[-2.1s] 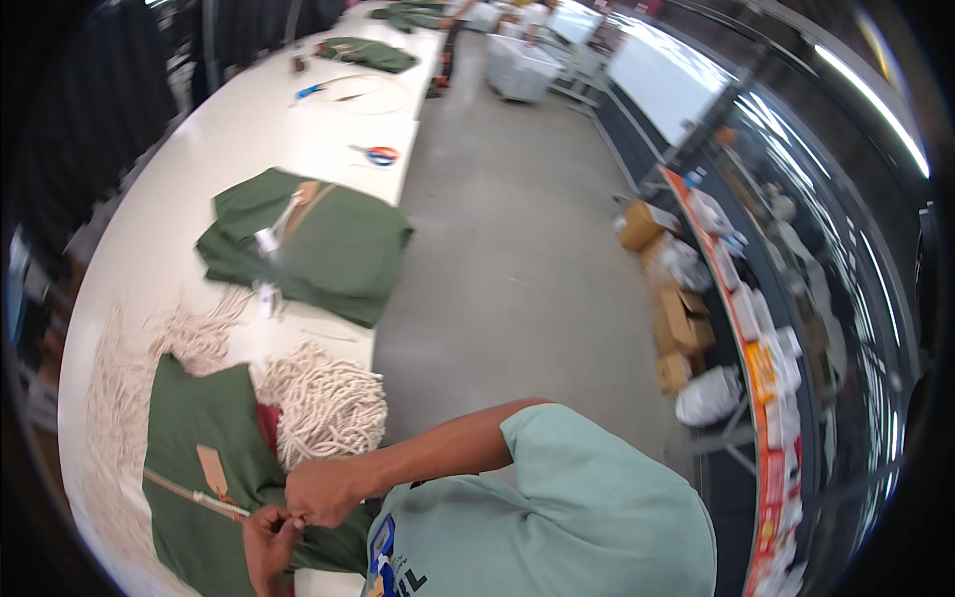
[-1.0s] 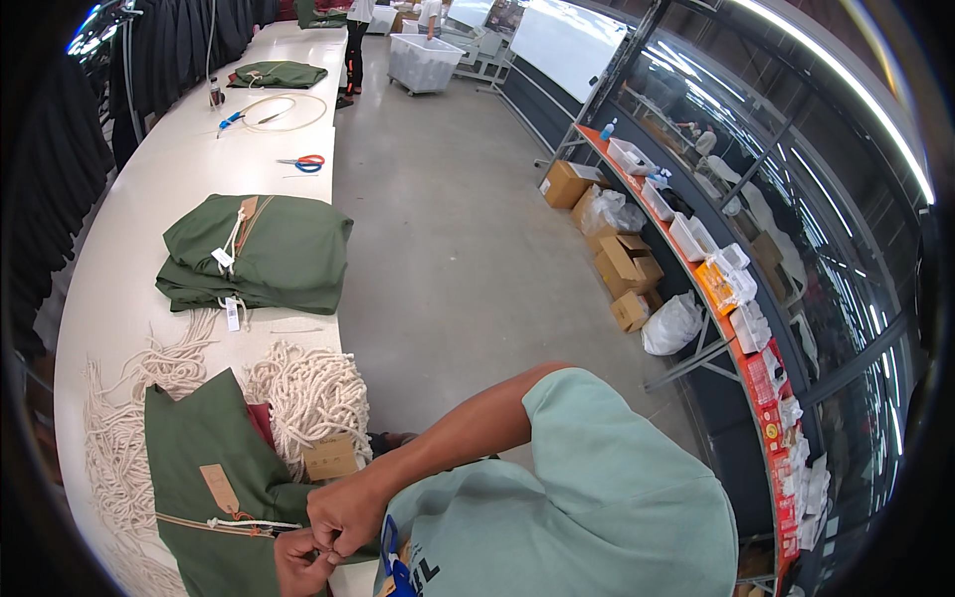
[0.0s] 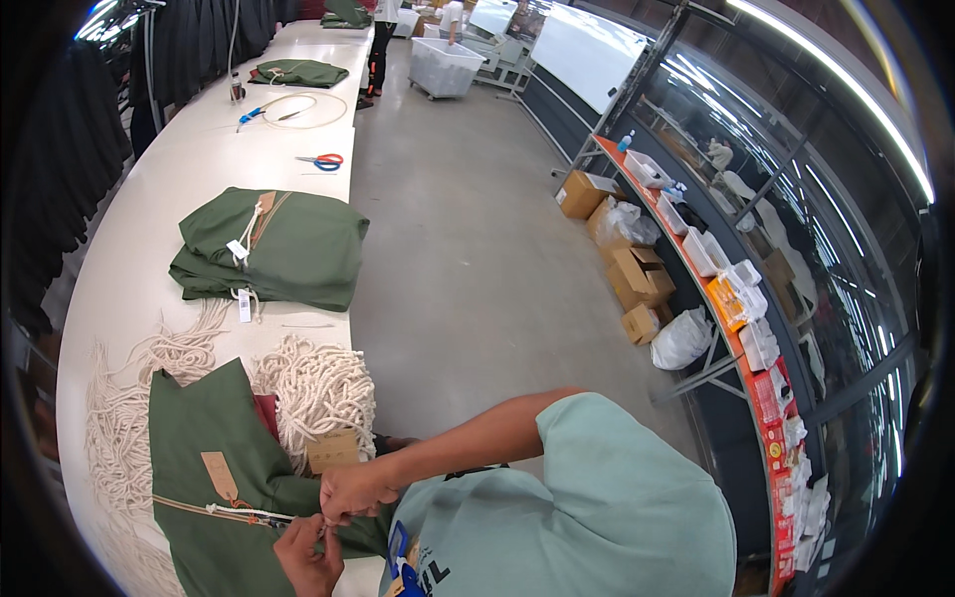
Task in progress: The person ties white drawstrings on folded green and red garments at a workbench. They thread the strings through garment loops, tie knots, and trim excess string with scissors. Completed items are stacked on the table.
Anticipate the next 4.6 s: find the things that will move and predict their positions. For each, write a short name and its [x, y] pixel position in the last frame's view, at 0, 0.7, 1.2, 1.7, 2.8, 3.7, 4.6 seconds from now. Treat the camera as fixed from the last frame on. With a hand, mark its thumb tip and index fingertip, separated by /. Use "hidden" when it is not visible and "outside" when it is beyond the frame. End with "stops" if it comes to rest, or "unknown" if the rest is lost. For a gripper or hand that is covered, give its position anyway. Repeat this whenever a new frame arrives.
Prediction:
green hooded jacket: [216, 470] [216, 470] [216, 470] [236, 534] [236, 524] [214, 517] [229, 505]
white drawstring: [257, 513] [254, 523] [250, 525] [253, 511] [256, 515] [223, 513] [241, 517]
left hand: [328, 527]/[321, 515] [287, 518]/[311, 514] [292, 514]/[315, 513] [364, 532]/[349, 537] [299, 573]/[299, 560] [268, 583]/[265, 582] outside
right hand: [334, 523]/[348, 525] [308, 510]/[282, 494] [297, 506]/[292, 508] [202, 504]/[201, 503] [290, 480]/[301, 474] [246, 433]/[243, 432] [197, 359]/[216, 355]

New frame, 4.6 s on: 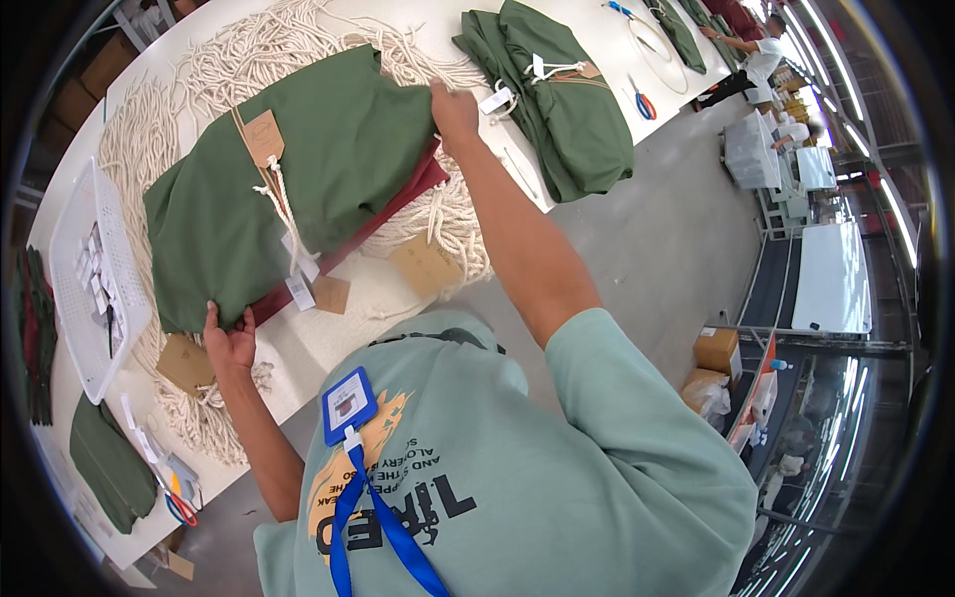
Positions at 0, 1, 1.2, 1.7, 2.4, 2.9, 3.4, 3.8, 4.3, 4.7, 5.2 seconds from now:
green hooded jacket: [291, 187] [271, 192] [263, 197] [269, 192] [248, 169] [480, 59] [756, 243] [792, 273] [763, 246] [756, 208] [756, 143]
white drawstring: [282, 206] [279, 207] [271, 203] [276, 206] hidden hidden hidden [792, 210] [738, 210] [730, 211] [732, 142]
left hand: [208, 300]/[218, 297] [220, 332]/[234, 329] [228, 326]/[245, 324] [232, 327]/[249, 322] [219, 285]/[280, 267] [374, 157]/[413, 158] [683, 172]/[670, 173] [723, 159]/[717, 164] [734, 190]/[732, 196] [736, 193]/[731, 190] [733, 125]/[727, 123]
right hand: [426, 78]/[438, 97] [328, 151]/[367, 136] [316, 104]/[328, 100] [332, 107]/[339, 114] [279, 102]/[305, 104] [404, 126]/[403, 113] [776, 260]/[760, 225] [779, 298]/[774, 280] [759, 312]/[754, 304] [770, 275]/[763, 268] [777, 197]/[772, 192]

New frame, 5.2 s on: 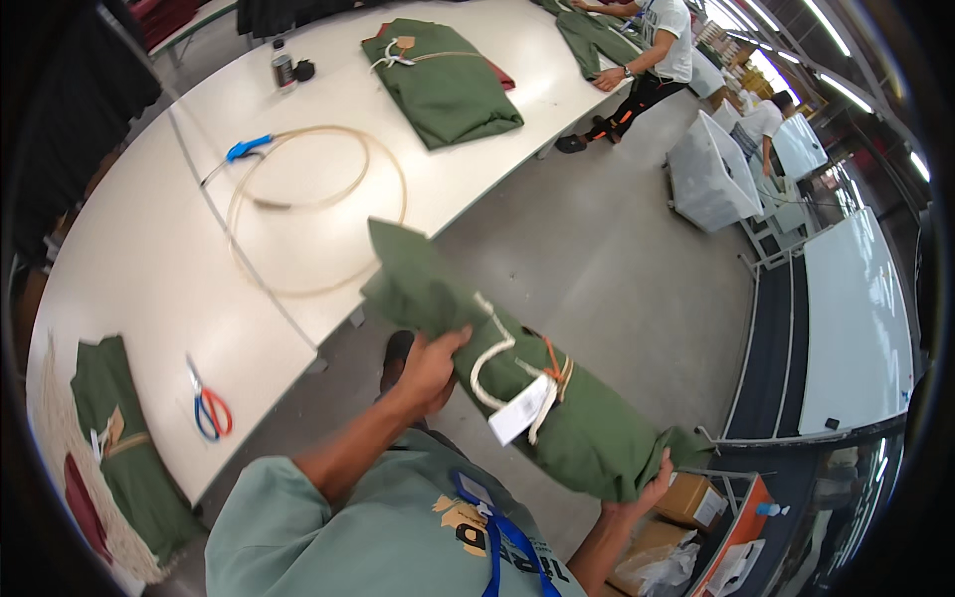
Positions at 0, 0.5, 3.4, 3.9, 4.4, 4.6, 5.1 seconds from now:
green hooded jacket: [530, 381] [489, 8] hidden hidden hidden hidden hidden
white drawstring: [489, 358] outside hidden hidden hidden hidden hidden
left hand: [465, 322]/[467, 307] outside/[362, 14] unknown
right hand: [668, 449]/[658, 431] [550, 42]/[540, 45] [329, 590]/[331, 585] outside outside outside [210, 579]/[214, 578]

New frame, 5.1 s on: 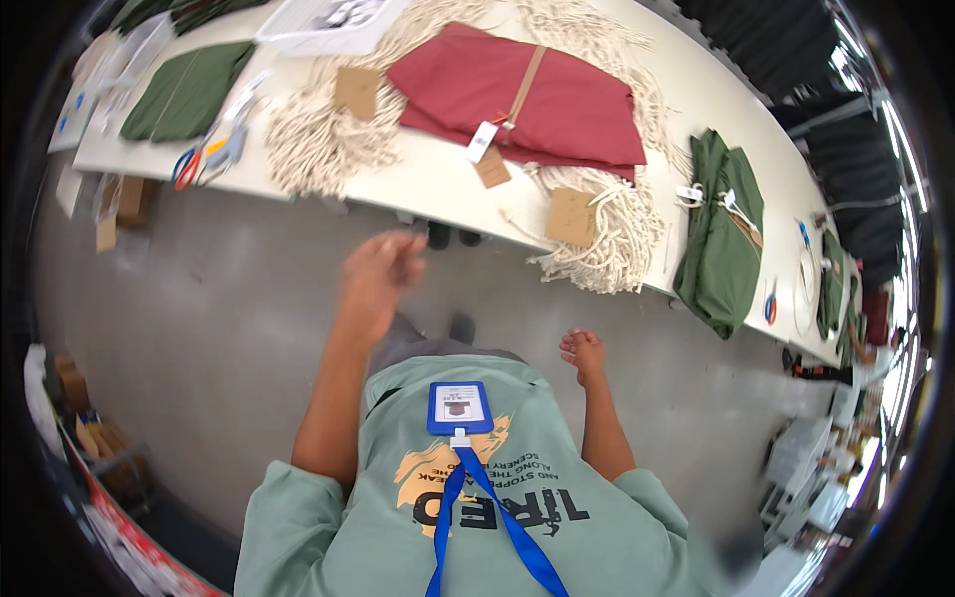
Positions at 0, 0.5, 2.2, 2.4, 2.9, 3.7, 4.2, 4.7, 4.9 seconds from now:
white drawstring: hidden hidden [593, 251] [598, 271] [572, 251] [665, 276] [700, 465] [680, 401] [645, 107]
left hand: [389, 250]/[403, 248] [335, 275]/[317, 287] [527, 161]/[528, 163] [544, 193]/[556, 182] [549, 183]/[577, 182] [594, 222]/[623, 202] [619, 291]/[611, 282] [578, 121]/[568, 143] [507, 24]/[499, 39]
right hand: [574, 331]/[569, 333] [484, 391]/[480, 396] [589, 253]/[585, 260] [611, 294]/[598, 301] [578, 252]/[575, 259] [691, 314]/[682, 317] outside outside [829, 140]/[843, 160]

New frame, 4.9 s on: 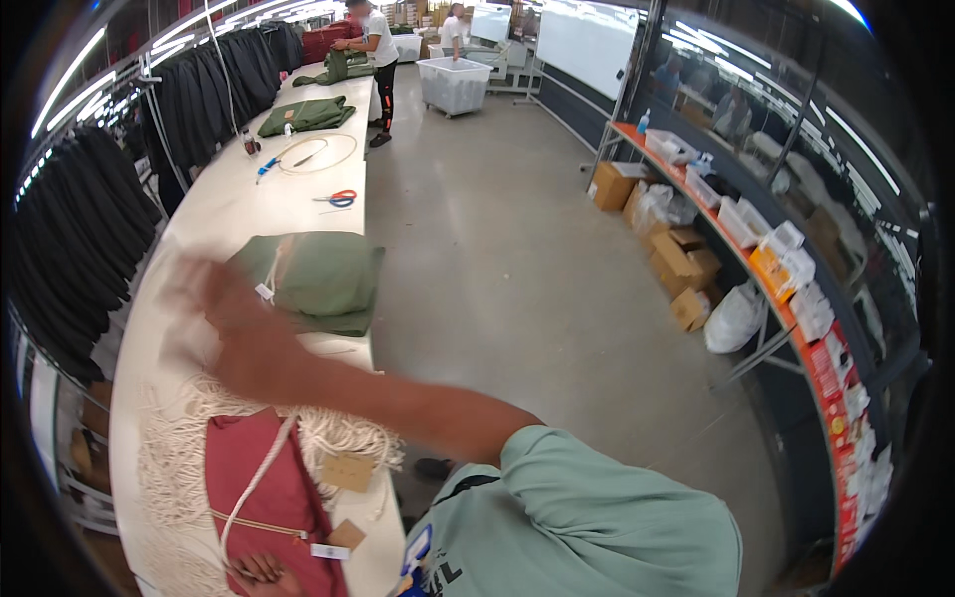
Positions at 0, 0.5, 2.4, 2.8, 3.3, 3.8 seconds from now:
white drawstring: [257, 478] [246, 538] [238, 523] [204, 519] [219, 518] [225, 527]
metal threading needle: [332, 352] [332, 352] hidden [311, 473] [318, 500] hidden
left hand: [231, 568]/[248, 573] [268, 544]/[274, 536] [295, 518]/[295, 518] [235, 508]/[236, 502] [253, 501]/[256, 497] [272, 529]/[275, 524]
right hand: [198, 324]/[205, 290] [318, 565]/[301, 548] [365, 342]/[366, 341] [312, 465]/[309, 464] [327, 504]/[317, 503] [424, 406]/[424, 404]

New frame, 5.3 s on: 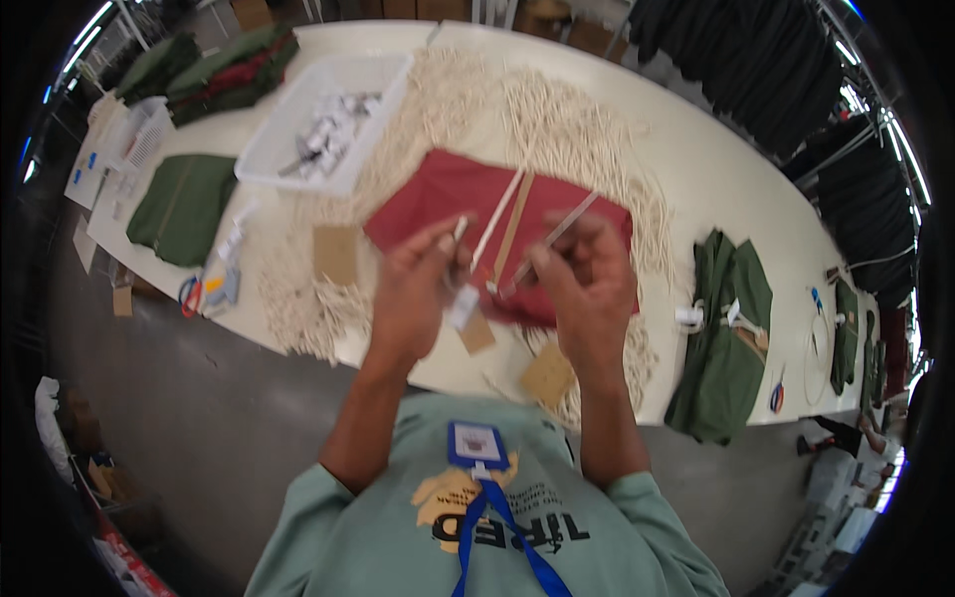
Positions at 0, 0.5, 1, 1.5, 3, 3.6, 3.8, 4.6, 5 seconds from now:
white drawstring: [492, 221] [526, 242] [526, 251] [526, 253] [558, 253] [565, 256] [563, 254] [578, 227] [586, 237]
metal threading needle: [558, 231] [573, 255] [568, 257] [583, 258] [598, 252] [603, 252] [610, 252] [636, 258] [650, 261]
left hand: [450, 242]/[467, 222] [507, 269]/[518, 258] [525, 295]/[530, 283] [523, 295]/[529, 286] [539, 299]/[547, 290] [539, 295]/[547, 290] [537, 298]/[546, 290] [515, 305]/[522, 293] [556, 289]/[558, 293]
right hand: [539, 255]/[550, 234] [570, 258]/[565, 258] [562, 268]/[557, 272] [587, 254]/[577, 261] [590, 257]/[584, 268] [593, 256]/[588, 266] [599, 258]/[591, 267] [570, 259]/[573, 266] [638, 275]/[635, 284]

